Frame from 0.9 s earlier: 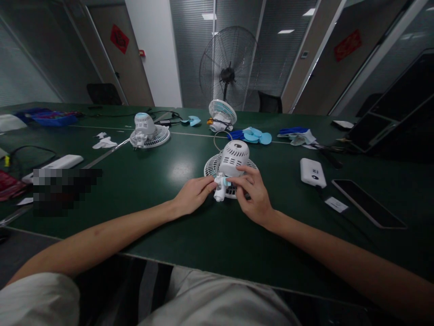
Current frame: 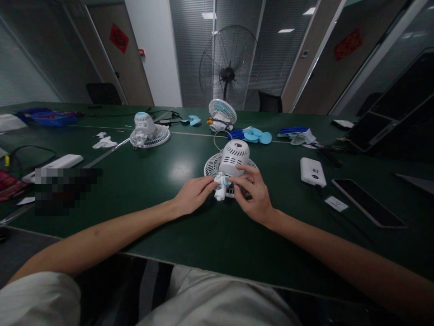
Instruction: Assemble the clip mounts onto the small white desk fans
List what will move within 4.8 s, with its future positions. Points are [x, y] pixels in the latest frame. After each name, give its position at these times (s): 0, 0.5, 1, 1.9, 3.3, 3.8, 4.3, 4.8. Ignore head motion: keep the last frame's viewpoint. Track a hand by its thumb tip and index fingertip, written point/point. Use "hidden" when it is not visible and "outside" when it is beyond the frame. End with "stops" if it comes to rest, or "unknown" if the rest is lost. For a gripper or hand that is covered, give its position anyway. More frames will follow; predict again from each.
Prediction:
right hand: [236, 188]/[228, 180] [239, 187]/[233, 187] [239, 189]/[228, 180] [233, 186]/[232, 182] [236, 186]/[227, 178] [234, 186]/[229, 179] [233, 187]/[231, 181] [233, 186]/[233, 184]

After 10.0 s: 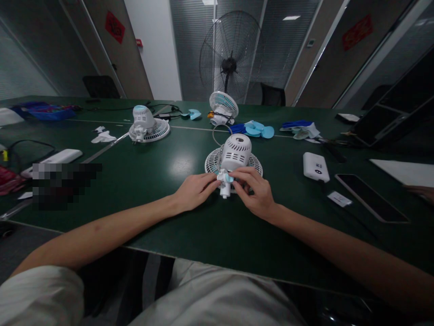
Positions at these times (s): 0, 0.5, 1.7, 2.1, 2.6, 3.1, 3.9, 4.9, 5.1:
left hand: [220, 183]/[219, 187] [220, 183]/[219, 186] [220, 183]/[220, 185] [220, 182]/[219, 186] [220, 183]/[220, 186] [220, 183]/[219, 187] [220, 182]/[220, 186] [233, 184]/[232, 172] [228, 170]/[227, 163]
right hand: [236, 184]/[230, 176] [235, 184]/[229, 175] [241, 187]/[232, 177] [241, 188]/[231, 177] [240, 185]/[231, 172] [240, 183]/[232, 170] [240, 189]/[232, 175] [240, 183]/[234, 169] [241, 181]/[237, 165]

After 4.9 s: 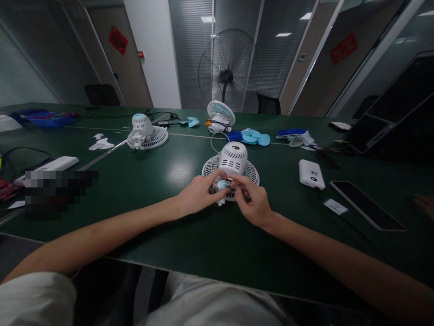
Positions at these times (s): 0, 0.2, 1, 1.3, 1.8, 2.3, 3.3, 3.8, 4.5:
small white desk fan: [231, 166] [231, 163] [197, 131] stops
small white desk fan with blue cap: [145, 131] [145, 131] [145, 131] [150, 130] [149, 131] [149, 131] [149, 131] [149, 140] [214, 173]
left hand: [229, 192]/[228, 180] [224, 178]/[224, 171] [196, 138]/[187, 130] [154, 140]/[144, 129] [145, 142]/[143, 134] [152, 140]/[150, 135] [146, 137]/[138, 132] [150, 148]/[145, 144] [210, 194]/[206, 188]
right hand: [237, 191]/[230, 177] [238, 189]/[233, 173] [233, 196]/[222, 187] [233, 197]/[221, 190] [231, 199]/[222, 199] [230, 199]/[221, 200] [229, 200]/[221, 201] [230, 199]/[221, 202] [243, 182]/[236, 168]

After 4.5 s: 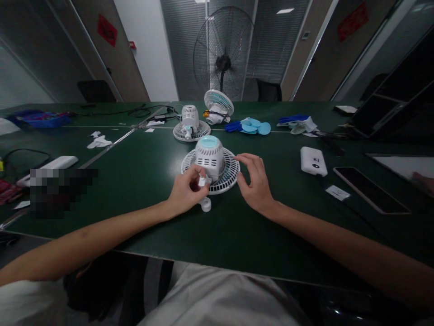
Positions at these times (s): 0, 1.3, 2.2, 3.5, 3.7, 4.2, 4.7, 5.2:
small white desk fan with blue cap: [210, 165] [248, 161] [246, 157] stops
white plastic clip mount arm: [205, 205] [205, 205] [205, 205] [223, 183] [223, 182] [220, 177] stops
small bolt with white head: hidden [213, 152] [232, 175] [252, 163] [252, 163] [244, 166] [244, 167] [243, 170]
left hand: [208, 186]/[204, 180] [216, 155]/[212, 146] [229, 182]/[231, 174] [230, 187]/[228, 175] [230, 185]/[225, 174] [228, 180]/[223, 167] [227, 177]/[226, 165] [228, 175]/[226, 165]
right hand: [241, 172]/[233, 159] [251, 166]/[256, 144] [236, 179]/[233, 167] [247, 167]/[250, 157] [248, 167]/[248, 157] [240, 171]/[241, 162] stops

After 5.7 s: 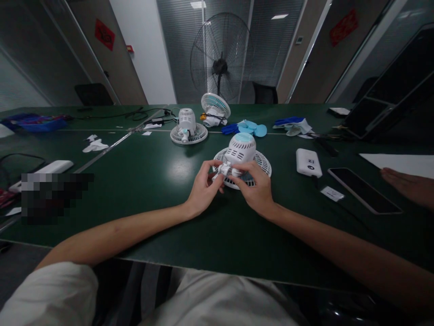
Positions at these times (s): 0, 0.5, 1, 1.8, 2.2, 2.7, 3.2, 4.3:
left hand: [225, 176]/[222, 166] [225, 177]/[223, 165] [221, 176]/[226, 164] [222, 176]/[223, 165] [224, 181]/[226, 168] [226, 182]/[226, 171] [226, 182]/[229, 171] [229, 183]/[235, 173]

